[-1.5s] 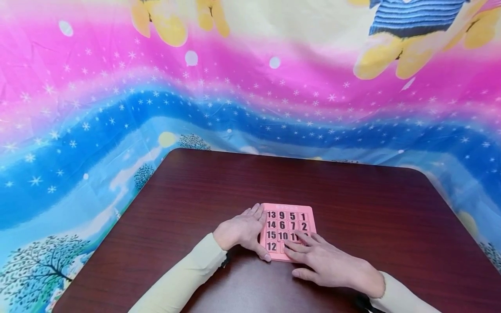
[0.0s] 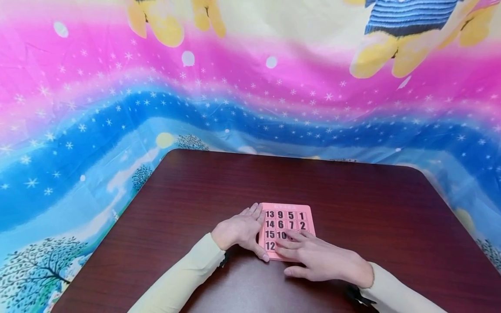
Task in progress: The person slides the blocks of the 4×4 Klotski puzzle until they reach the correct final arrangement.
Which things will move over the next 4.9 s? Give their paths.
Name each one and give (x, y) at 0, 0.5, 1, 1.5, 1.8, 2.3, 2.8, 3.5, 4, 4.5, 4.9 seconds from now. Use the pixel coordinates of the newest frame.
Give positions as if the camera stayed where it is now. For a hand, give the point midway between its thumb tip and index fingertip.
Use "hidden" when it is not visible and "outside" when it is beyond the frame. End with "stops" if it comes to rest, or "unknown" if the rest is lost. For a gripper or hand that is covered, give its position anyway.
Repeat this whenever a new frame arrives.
pink number 12 tile: (270, 246) (271, 246) (282, 247) stops
pink number 15 tile: (270, 235) (270, 235) (270, 235) (270, 235) (270, 235) (270, 236) (270, 245) stops
pink number 14 tile: (270, 224) (270, 224) (270, 224) (270, 224) (270, 224) (270, 224) (270, 224) (270, 224) (270, 227) (270, 235) (270, 235)
right hand: (282, 263) (278, 264) (289, 264) (284, 252) (276, 247) (276, 251) (278, 262) (276, 238) (277, 242) (277, 251) (277, 243)

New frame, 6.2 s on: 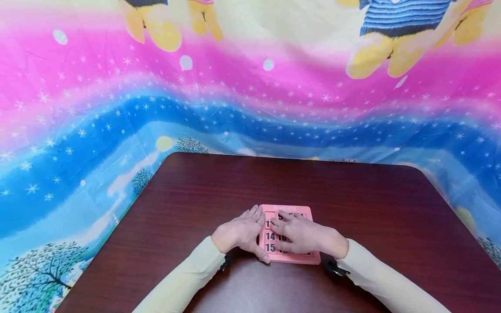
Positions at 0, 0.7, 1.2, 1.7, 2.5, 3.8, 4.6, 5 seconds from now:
pink number 9 tile: (280, 217) (280, 215) (280, 216) (274, 216) stops
pink number 5 tile: hidden hidden hidden hidden (291, 216) (280, 216) stops
right hand: (274, 237) (283, 230) (285, 229) (278, 229) (292, 228) (284, 229) (307, 228) (307, 228)

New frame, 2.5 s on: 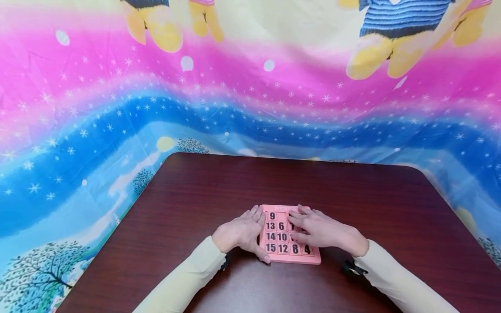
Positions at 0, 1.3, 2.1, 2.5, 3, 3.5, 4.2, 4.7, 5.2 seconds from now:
pink number 5 tile: (291, 216) (281, 216) stops
pink number 2 tile: hidden hidden (303, 227) (303, 227) (303, 227) (303, 227) (302, 221) (302, 217) (302, 217)
right hand: (293, 228) (284, 229) (307, 228) (307, 229) (299, 229) (304, 237) (307, 236) (307, 229) (309, 239)

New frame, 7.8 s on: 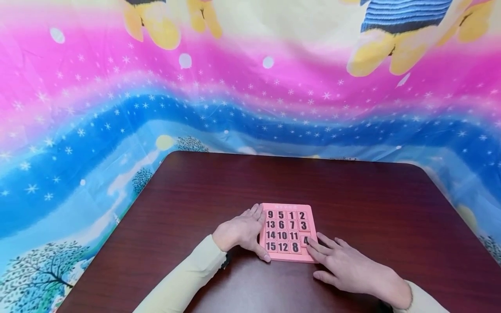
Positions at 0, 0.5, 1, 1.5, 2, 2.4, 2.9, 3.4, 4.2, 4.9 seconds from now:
pink number 8 tile: (295, 248) (295, 248) (296, 248) (307, 248) hidden hidden hidden hidden hidden hidden
pink number 12 tile: (283, 247) (283, 247) (283, 247) (283, 247) (283, 247) (284, 246) (285, 246) (295, 248) hidden hidden
right hand: (312, 263) (307, 262) (300, 266) (310, 266) (303, 264) (289, 263) (291, 264) (301, 265) (283, 264) (284, 265)

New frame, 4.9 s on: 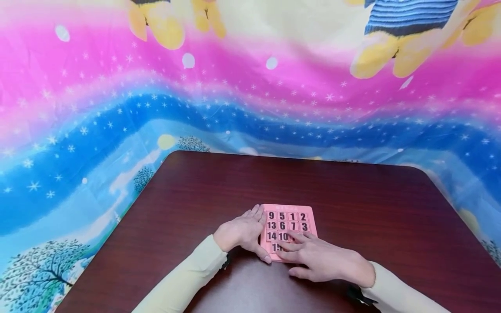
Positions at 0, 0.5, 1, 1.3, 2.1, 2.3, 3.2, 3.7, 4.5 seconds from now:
pink number 14 tile: (272, 236) (272, 236) (272, 236) (272, 237) (272, 248) stops
pink number 13 tile: (272, 225) (272, 225) (272, 225) (272, 225) (271, 226) (272, 226) (272, 236) stops
right hand: (286, 266) (293, 264) (281, 249) (278, 252) (277, 245) (277, 238) (278, 251) (277, 231) (277, 232)

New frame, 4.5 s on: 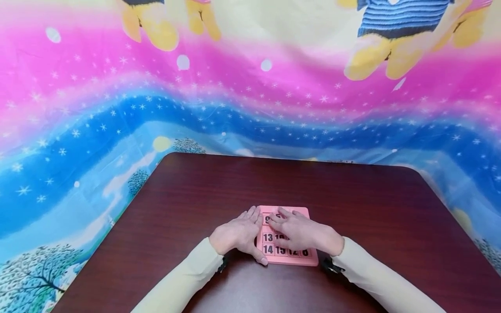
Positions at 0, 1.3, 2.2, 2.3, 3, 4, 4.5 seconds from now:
pink number 1 tile: (288, 218) (288, 218) (288, 218) (288, 218) (287, 218) (278, 218) (278, 218)
right hand: (273, 234) (282, 232) (284, 223) (291, 223) (292, 230) (302, 228) (308, 230)

